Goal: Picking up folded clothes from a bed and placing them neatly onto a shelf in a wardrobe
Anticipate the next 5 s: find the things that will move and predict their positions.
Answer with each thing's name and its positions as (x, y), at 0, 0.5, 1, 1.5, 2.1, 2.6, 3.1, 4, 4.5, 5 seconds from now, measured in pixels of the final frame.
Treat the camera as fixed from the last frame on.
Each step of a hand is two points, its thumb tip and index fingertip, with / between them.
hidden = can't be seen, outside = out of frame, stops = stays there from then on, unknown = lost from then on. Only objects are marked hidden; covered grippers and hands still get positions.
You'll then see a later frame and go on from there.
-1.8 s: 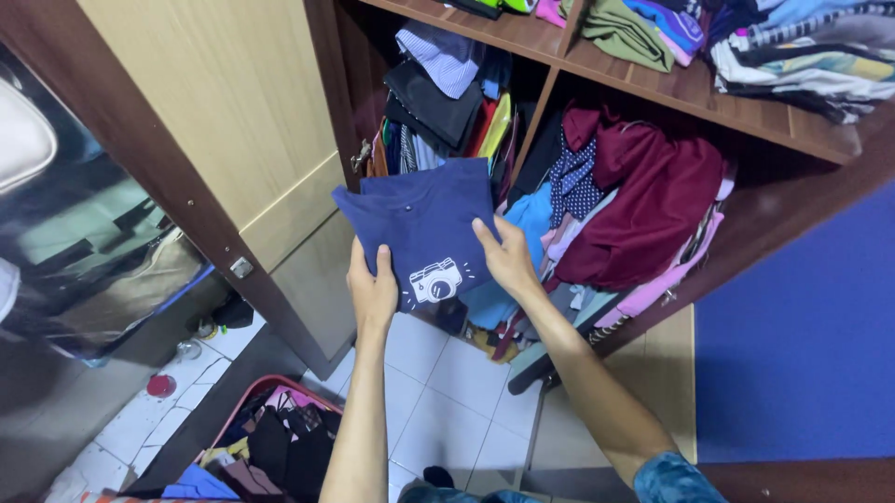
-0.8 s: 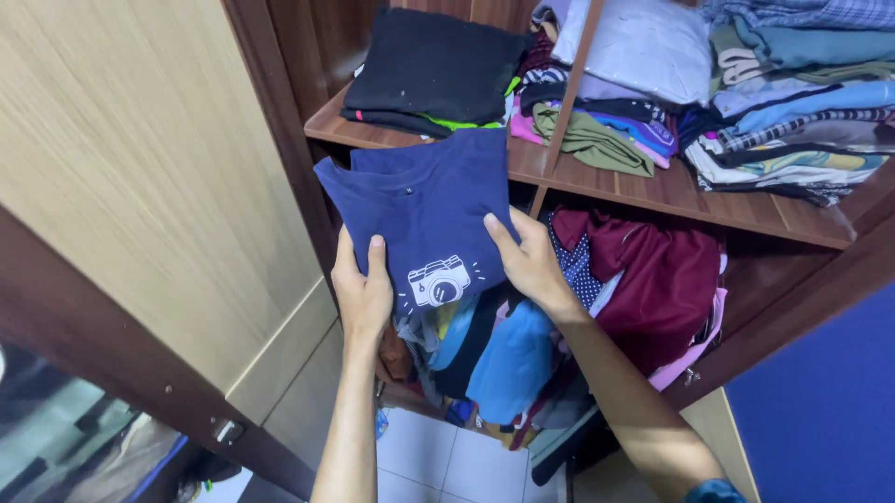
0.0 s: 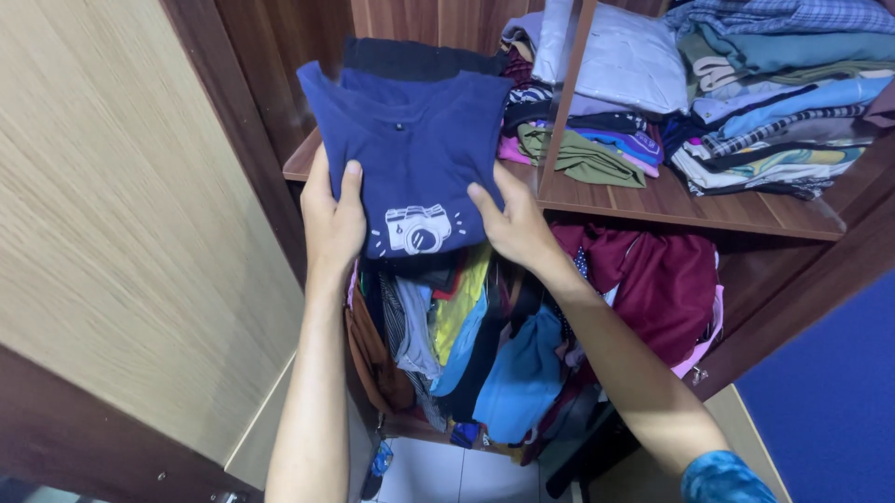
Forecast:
navy T-shirt with camera print: (411, 162) (404, 83) (403, 56) (411, 93) (411, 100) stops
left hand: (350, 161)/(341, 126) (355, 98)/(350, 67) (353, 66)/(332, 23) (356, 101)/(333, 61) (380, 94)/(376, 88) (380, 104)/(372, 96) (375, 131)/(365, 114) (392, 224)/(366, 193) (390, 294)/(358, 260) (396, 369)/(356, 342)
right hand: (475, 183)/(463, 150) (469, 91)/(470, 62) (461, 66)/(476, 23) (449, 101)/(494, 43) (433, 112)/(441, 97) (423, 120)/(441, 102) (436, 137)/(448, 119) (448, 219)/(456, 188) (443, 278)/(449, 246) (447, 345)/(445, 309)

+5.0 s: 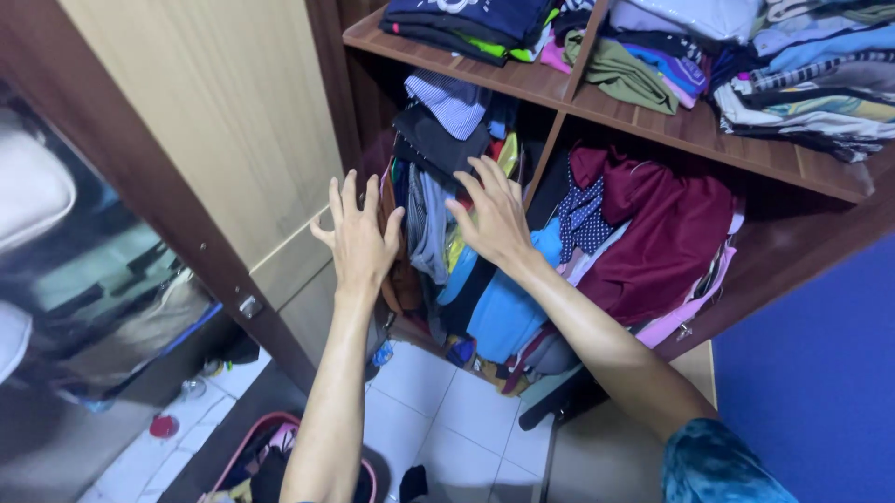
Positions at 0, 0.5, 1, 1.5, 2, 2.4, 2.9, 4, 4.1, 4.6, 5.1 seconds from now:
left hand: (402, 211)/(375, 180) (364, 293)/(331, 269) (315, 372)/(278, 353) (273, 453)/(228, 436) outside outside outside outside outside outside outside
right hand: (449, 203)/(455, 174) (413, 273)/(417, 244) (369, 333)/(369, 305) (332, 404)/(328, 368) (345, 492)/(340, 452) outside outside outside outside outside outside

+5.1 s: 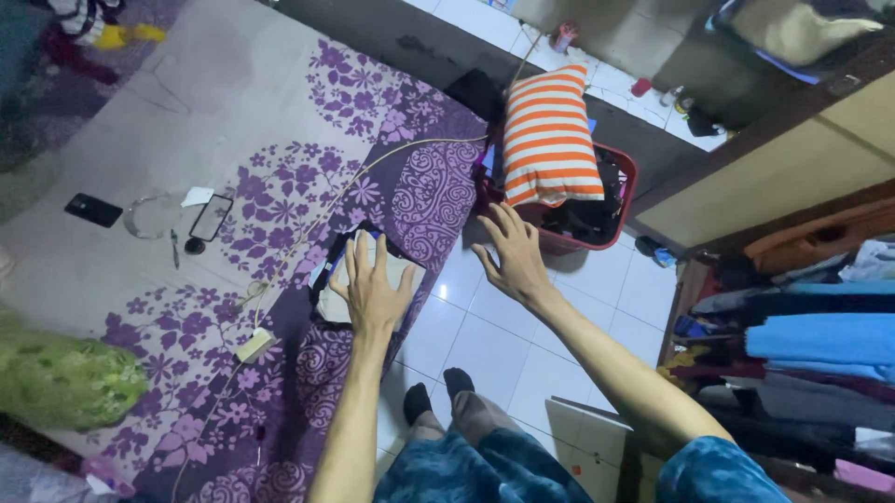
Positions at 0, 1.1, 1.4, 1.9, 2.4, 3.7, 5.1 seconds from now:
left hand: (413, 270)/(383, 239) (373, 275)/(347, 263) (373, 284)/(346, 275) (371, 293)/(340, 288) (367, 304)/(331, 296) (371, 308)/(359, 320) (374, 299)/(373, 315)
right hand: (473, 246)/(477, 217) (406, 245)/(404, 225) (404, 254)/(402, 235) (389, 268)/(387, 250) (382, 277)/(380, 253) (395, 276)/(404, 269) (390, 273)/(394, 273)

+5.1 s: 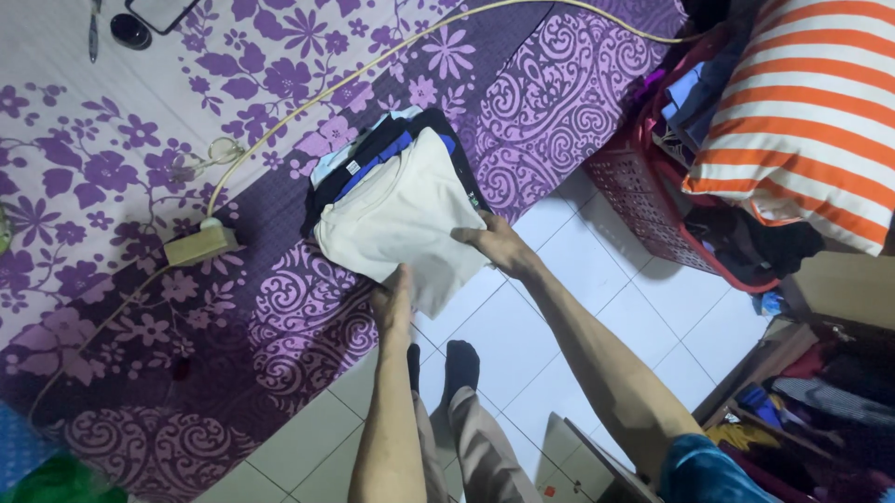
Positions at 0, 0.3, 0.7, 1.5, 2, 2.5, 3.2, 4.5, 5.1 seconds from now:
cream folded shirt: (406, 224) (410, 230) (406, 234) (416, 239) (415, 251) (454, 250) (604, 285) outside outside
left hand: (405, 262)/(392, 278) (388, 261)/(371, 272) (381, 254)/(362, 270) (385, 255)/(361, 244) (385, 269)/(355, 243) (418, 270)/(374, 226) (568, 317)/(515, 232) outside outside
right hand: (450, 234)/(453, 230) (465, 251)/(460, 237) (442, 235)/(444, 239) (451, 218)/(453, 219) (476, 209)/(472, 224) (548, 224)/(541, 241) (876, 330)/(827, 319) outside outside

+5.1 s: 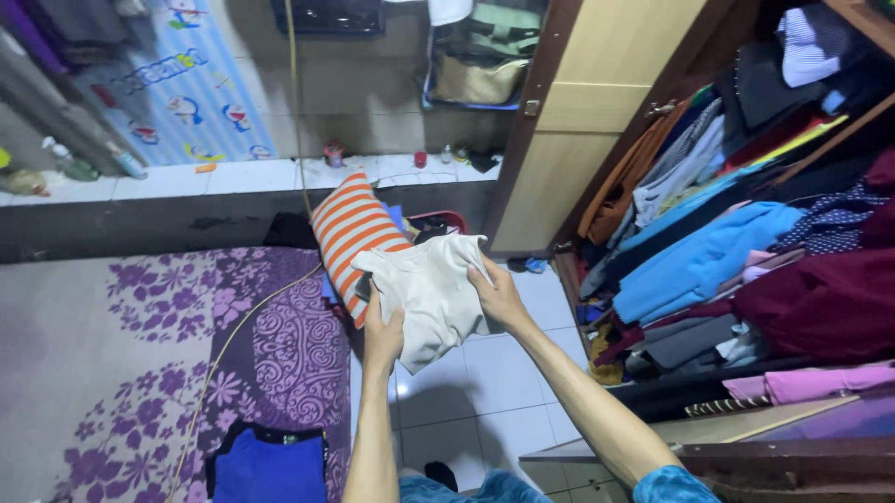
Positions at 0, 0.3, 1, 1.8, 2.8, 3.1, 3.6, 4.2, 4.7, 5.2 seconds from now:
cream folded shirt: (429, 296) (463, 276) (505, 220) (553, 180) (680, 106) (710, 72) (774, 0) outside outside outside
left hand: (401, 312)/(374, 280) (432, 289)/(409, 253) (473, 223)/(467, 185) (520, 177)/(528, 139) (641, 102)/(652, 63) (671, 69)/(684, 28) (734, 3)/outside outside outside outside
right hand: (468, 265)/(467, 246) (504, 250)/(504, 234) (550, 206)/(556, 195) (603, 181)/(612, 174) (738, 110)/(750, 101) (778, 77)/(793, 68) (847, 9)/outside outside outside outside

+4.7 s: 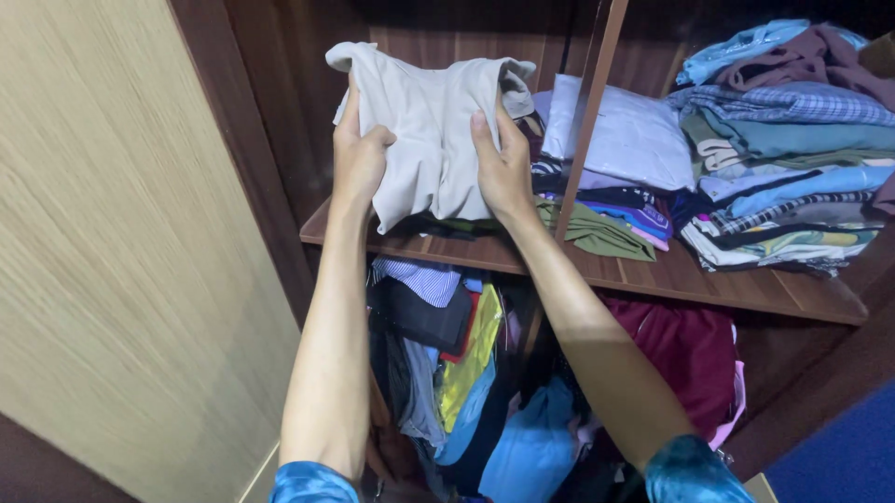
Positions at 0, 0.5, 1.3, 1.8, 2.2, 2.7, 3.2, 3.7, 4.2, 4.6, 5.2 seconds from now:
cream folded shirt: (431, 137) (431, 162) (421, 133) (419, 153) (428, 159) stops
left hand: (387, 137)/(357, 67) (378, 155)/(356, 105) (353, 122)/(356, 62) (355, 136)/(342, 103) (384, 138)/(379, 121) (403, 156)/(392, 145) (395, 171)/(384, 159) (398, 202)/(387, 185) (400, 258)/(379, 226) (406, 299)/(380, 266) (416, 386)/(380, 355)
right hand: (476, 115)/(483, 81) (476, 143)/(489, 124) (462, 136)/(496, 90) (471, 153)/(491, 123) (453, 155)/(467, 119) (441, 173)/(466, 165) (444, 190)/(468, 180) (461, 211)/(470, 191) (459, 260)/(471, 223) (461, 307)/(467, 271) (458, 381)/(457, 344)

